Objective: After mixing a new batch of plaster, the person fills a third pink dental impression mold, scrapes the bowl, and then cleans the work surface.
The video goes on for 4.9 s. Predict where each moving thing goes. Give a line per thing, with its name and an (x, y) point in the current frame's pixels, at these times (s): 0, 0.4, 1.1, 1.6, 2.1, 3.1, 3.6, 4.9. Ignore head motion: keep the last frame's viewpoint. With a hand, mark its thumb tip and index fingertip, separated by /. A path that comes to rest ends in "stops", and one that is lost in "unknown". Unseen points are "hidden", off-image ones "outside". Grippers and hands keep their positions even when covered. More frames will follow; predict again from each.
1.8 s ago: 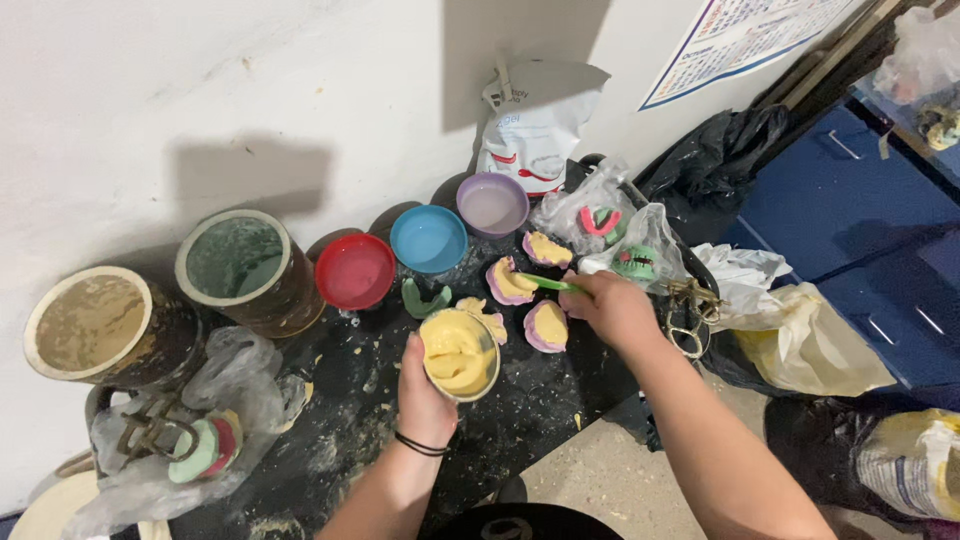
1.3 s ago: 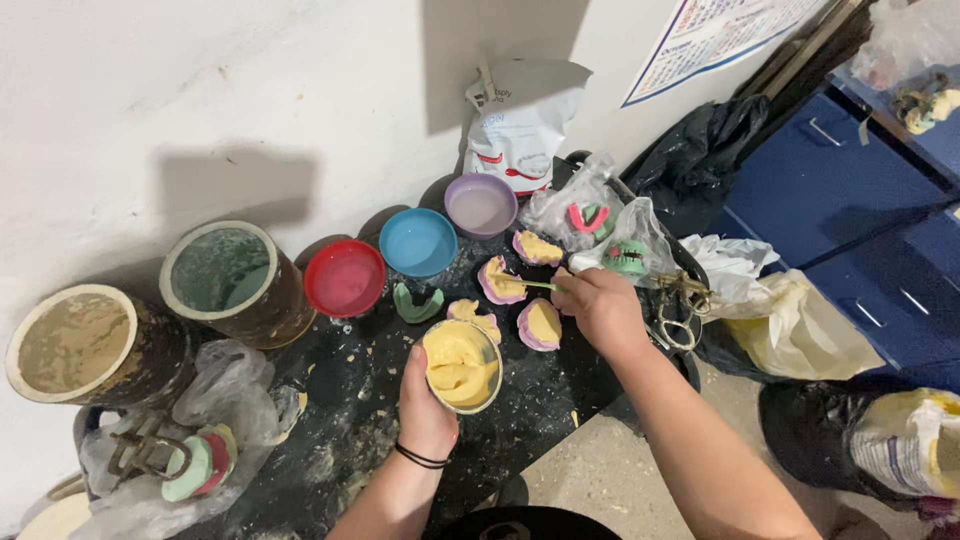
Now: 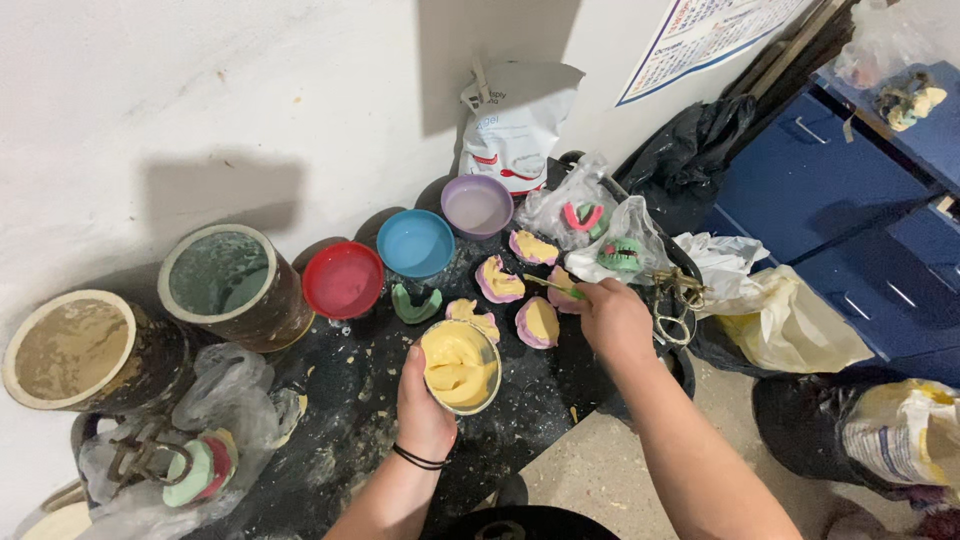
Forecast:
small metal mixing bowl: (459, 366) (458, 367) (457, 362) (474, 342) (476, 322) (431, 349) (429, 353) (457, 327)
green plastic spatula: (552, 285) (541, 287) (526, 287) (517, 331) (510, 372) (517, 282) (522, 277) (505, 323)
left hand: (414, 351)/(441, 331) (413, 352)/(441, 332) (412, 347)/(444, 328) (439, 312)/(456, 301) (441, 303)/(450, 293) (381, 339)/(417, 317) (378, 342)/(413, 321) (414, 299)/(442, 290)
right hand: (585, 302)/(578, 289) (562, 302)/(565, 293) (544, 296)/(540, 286) (549, 338)/(530, 321) (540, 386)/(527, 369) (536, 307)/(530, 290) (544, 287)/(534, 283) (533, 334)/(519, 318)

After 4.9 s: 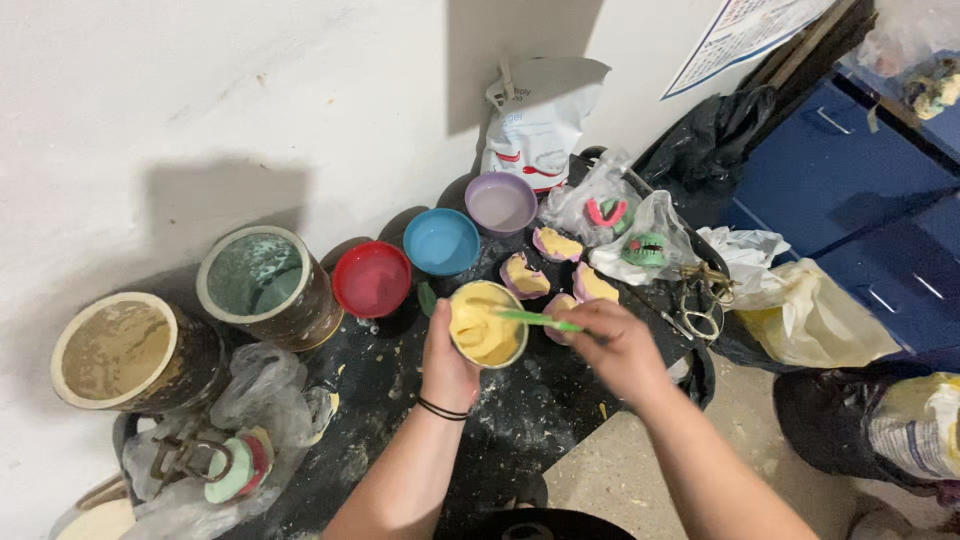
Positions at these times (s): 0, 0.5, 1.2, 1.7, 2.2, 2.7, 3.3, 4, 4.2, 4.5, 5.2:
small metal mixing bowl: (487, 324) (504, 325) (475, 322) (472, 347) (472, 346) (472, 342) (471, 341) (478, 344) (478, 345) (480, 346) (506, 362)
green plastic spatula: (537, 320) (551, 305) (549, 330) (543, 266) (541, 256) (551, 270) (547, 260) (556, 273) (558, 276) (563, 281) (559, 374)
left hand: (445, 297)/(470, 288) (486, 300)/(483, 283) (438, 308)/(447, 294) (429, 329)/(440, 312) (429, 333)/(448, 310) (431, 329)/(450, 307) (429, 328)/(447, 307) (437, 330)/(455, 306) (437, 331)/(457, 306) (438, 330)/(457, 309) (471, 328)/(494, 320)
right hand: (565, 330)/(551, 314) (607, 315)/(584, 306) (573, 345)/(561, 354) (557, 283)/(557, 276) (569, 277)/(562, 275) (564, 280)/(566, 284) (573, 272)/(559, 257) (580, 288)/(576, 274) (583, 288)/(579, 279) (591, 296)/(585, 286) (610, 388)/(586, 377)

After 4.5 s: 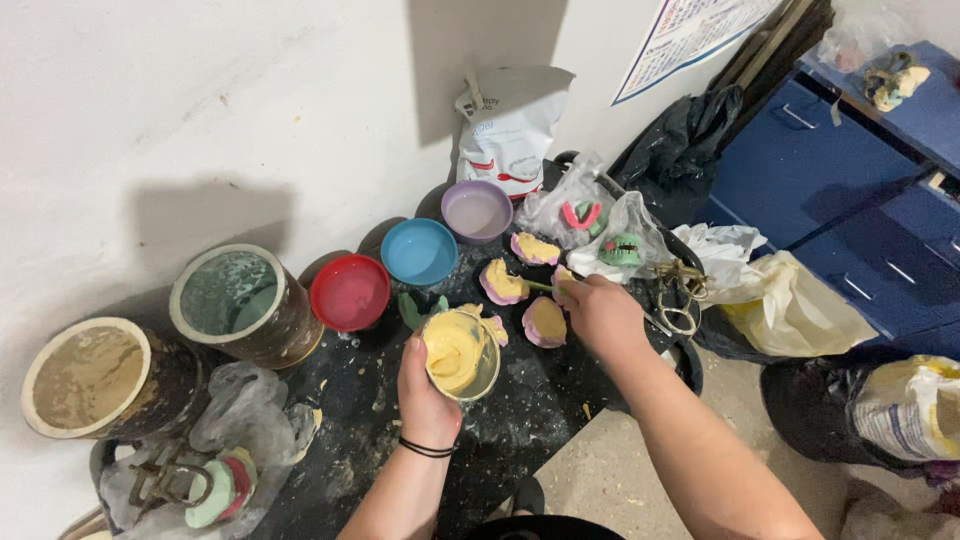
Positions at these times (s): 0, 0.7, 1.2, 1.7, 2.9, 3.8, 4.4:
small metal mixing bowl: (459, 355) (484, 370) (446, 420) (421, 469) outside outside outside
green plastic spatula: (540, 287) (538, 379) (519, 429) (411, 487) outside outside outside
left hand: (416, 342)/(435, 319) (448, 338)/(472, 328) (403, 386)/(432, 379) (339, 417)/(404, 424) outside outside outside/(73, 539)
right hand: (567, 300)/(562, 290) (588, 391)/(564, 380) (548, 445)/(545, 457) (452, 510)/(421, 483) outside outside outside

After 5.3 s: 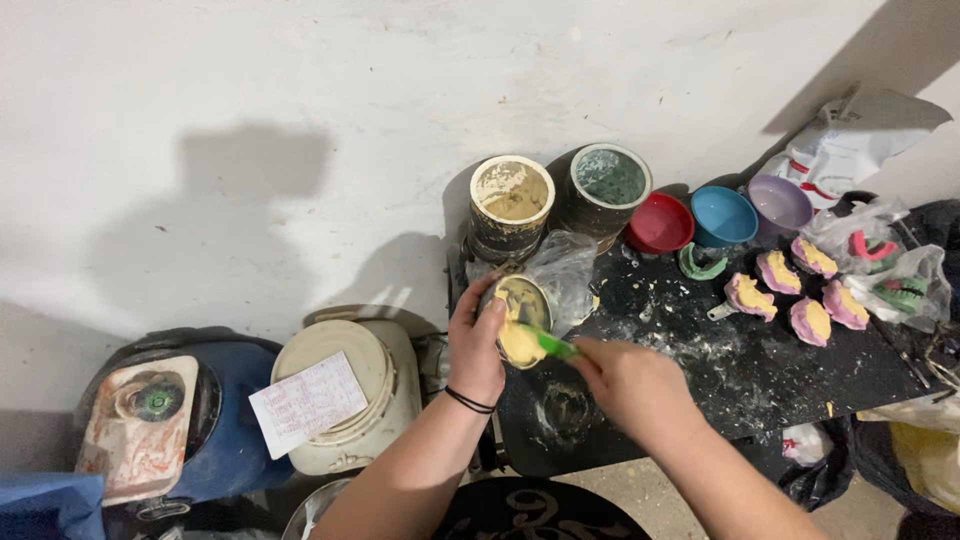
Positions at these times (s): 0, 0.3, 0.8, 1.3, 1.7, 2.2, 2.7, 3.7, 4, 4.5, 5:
small metal mixing bowl: (518, 315) (510, 316) (449, 337) (462, 358) (466, 361) (474, 358) (513, 325) (476, 356) stops
green plastic spatula: (554, 345) (542, 370) (585, 290) (572, 281) (568, 290) (574, 289) (546, 322) (576, 307) (568, 317) (576, 309) (579, 312)
left hand: (502, 302)/(498, 279) (477, 301)/(480, 283) (407, 317)/(438, 306) (427, 336)/(443, 318) (431, 339)/(443, 319) (438, 335)/(453, 318) (484, 297)/(503, 289) (435, 337)/(465, 316) stops
right hand: (570, 361)/(578, 356) (562, 382)/(552, 382) (612, 296)/(609, 292) (586, 279)/(579, 272) (586, 284)/(583, 278) (593, 287)/(590, 280) (582, 321)/(561, 309) (598, 333)/(592, 307) (592, 334)/(585, 314) (607, 328)/(595, 307) (614, 338)/(598, 313)

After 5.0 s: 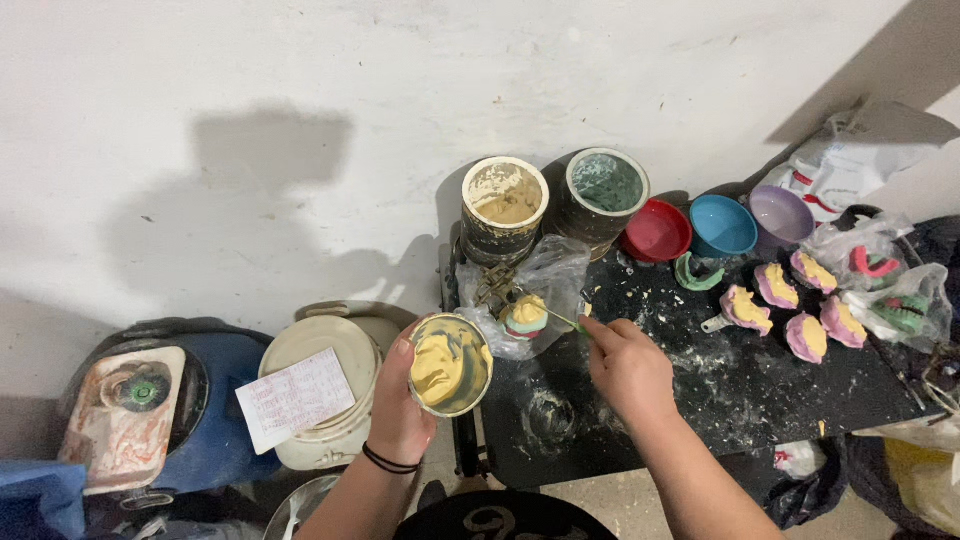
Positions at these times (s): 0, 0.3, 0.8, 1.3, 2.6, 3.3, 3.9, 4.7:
small metal mixing bowl: (450, 364) (452, 364) (450, 362) (471, 351) (608, 377) (608, 367) (581, 402) (595, 391)
green plastic spatula: (562, 318) (557, 320) (559, 320) (580, 319) (648, 373) (669, 384) (646, 306) (653, 309)
left hand: (407, 344)/(438, 320) (410, 342)/(439, 322) (408, 339)/(437, 319) (424, 323)/(454, 308) (603, 359)/(595, 322) (573, 348)/(596, 328) (540, 381)/(563, 369) (569, 370)/(574, 355)
right hand: (597, 346)/(582, 320) (591, 348)/(576, 320) (591, 344)/(576, 319) (606, 346)/(600, 321) (677, 406)/(666, 381) (693, 401)/(673, 403) (671, 316)/(665, 300) (673, 319)/(670, 305)

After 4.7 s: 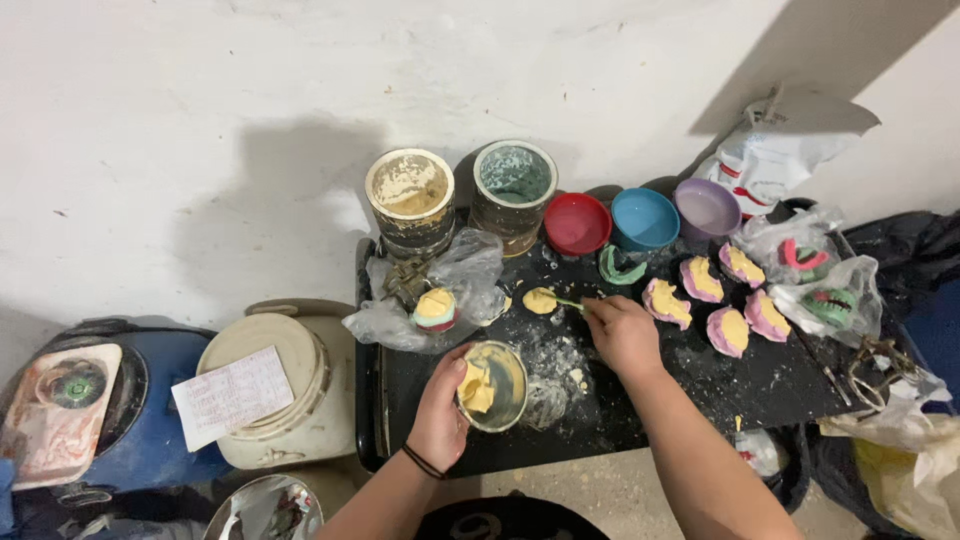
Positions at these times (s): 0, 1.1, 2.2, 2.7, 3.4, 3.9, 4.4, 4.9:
small metal mixing bowl: (492, 386) (518, 335) (501, 336) (480, 369) (484, 382) (485, 371) (505, 346) (495, 338)
green plastic spatula: (567, 303) (528, 382) (520, 388) (568, 291) (571, 295) (568, 311) (524, 348) (515, 374)
left hand: (462, 363)/(476, 349) (500, 325)/(496, 293) (483, 327)/(484, 300) (450, 354)/(458, 340) (456, 360)/(469, 345) (457, 351)/(467, 338) (479, 332)/(491, 303) (467, 331)/(475, 303)
right hand: (586, 313)/(584, 299) (546, 395)/(531, 391) (541, 413)/(533, 395) (587, 308)/(585, 297) (600, 306)/(590, 288) (591, 331)/(581, 309) (567, 374)/(554, 347) (538, 398)/(527, 386)

